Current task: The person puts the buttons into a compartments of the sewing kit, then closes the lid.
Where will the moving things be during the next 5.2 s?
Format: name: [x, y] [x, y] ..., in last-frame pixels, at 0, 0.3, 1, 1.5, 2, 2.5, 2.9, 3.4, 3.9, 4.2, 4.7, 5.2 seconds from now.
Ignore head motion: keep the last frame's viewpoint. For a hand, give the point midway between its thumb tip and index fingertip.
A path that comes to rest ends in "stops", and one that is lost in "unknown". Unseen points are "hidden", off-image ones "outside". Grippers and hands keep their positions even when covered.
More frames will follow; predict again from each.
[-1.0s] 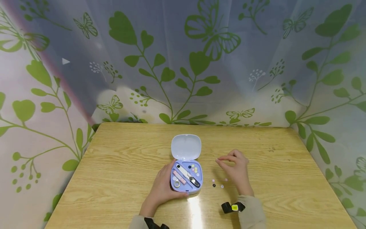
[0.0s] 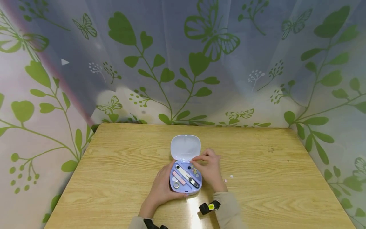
right hand: [191, 159] [187, 162] [185, 162] [185, 163] [190, 160] [211, 158] [226, 162] [231, 168] [228, 171] stops

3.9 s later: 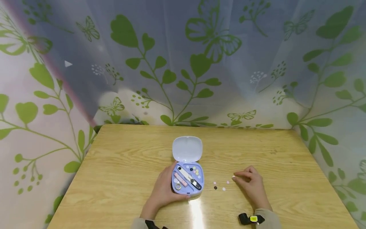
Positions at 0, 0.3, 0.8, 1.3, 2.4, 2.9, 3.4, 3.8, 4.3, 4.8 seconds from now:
small white button: [233, 176] [232, 177] [233, 176] [233, 176] [231, 172] [227, 168] [220, 164] [215, 162] [210, 162] [205, 164]
right hand: [230, 173] [231, 173] [230, 173] [230, 173] [230, 170] [225, 166] [219, 162] [214, 161] [210, 161] [205, 162]

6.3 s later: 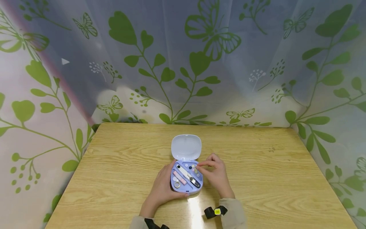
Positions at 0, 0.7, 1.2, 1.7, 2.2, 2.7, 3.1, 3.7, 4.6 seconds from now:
right hand: [197, 164] [196, 164] [196, 164] [195, 164] [195, 163] [204, 159] [214, 160] [225, 168] [225, 175]

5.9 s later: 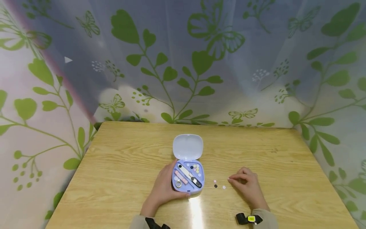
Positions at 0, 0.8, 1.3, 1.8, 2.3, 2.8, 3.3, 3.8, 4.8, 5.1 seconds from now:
small pink button: [229, 179] [229, 176] [226, 170] [219, 165] [210, 163] [203, 167] [200, 169] stops
right hand: [226, 176] [228, 172] [225, 168] [218, 163] [210, 162] [203, 165] [199, 167] [199, 168] [210, 164] [213, 170]

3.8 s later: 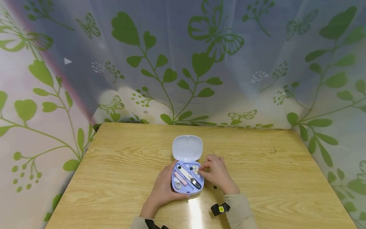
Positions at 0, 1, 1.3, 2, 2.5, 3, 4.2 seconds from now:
small pink button: [214, 182] [214, 182] [214, 182] [214, 182] [214, 181] [214, 181] [207, 177]
right hand: [198, 170] [209, 165] [212, 171] [213, 179] stops

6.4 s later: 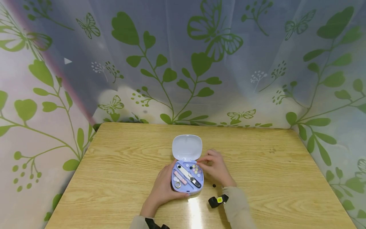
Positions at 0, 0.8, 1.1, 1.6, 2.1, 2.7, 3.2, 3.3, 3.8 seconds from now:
small pink button: [196, 162] [190, 164] stops
right hand: [196, 161] [189, 163] [189, 163] [192, 162] [205, 161] [214, 172] [213, 182] stops

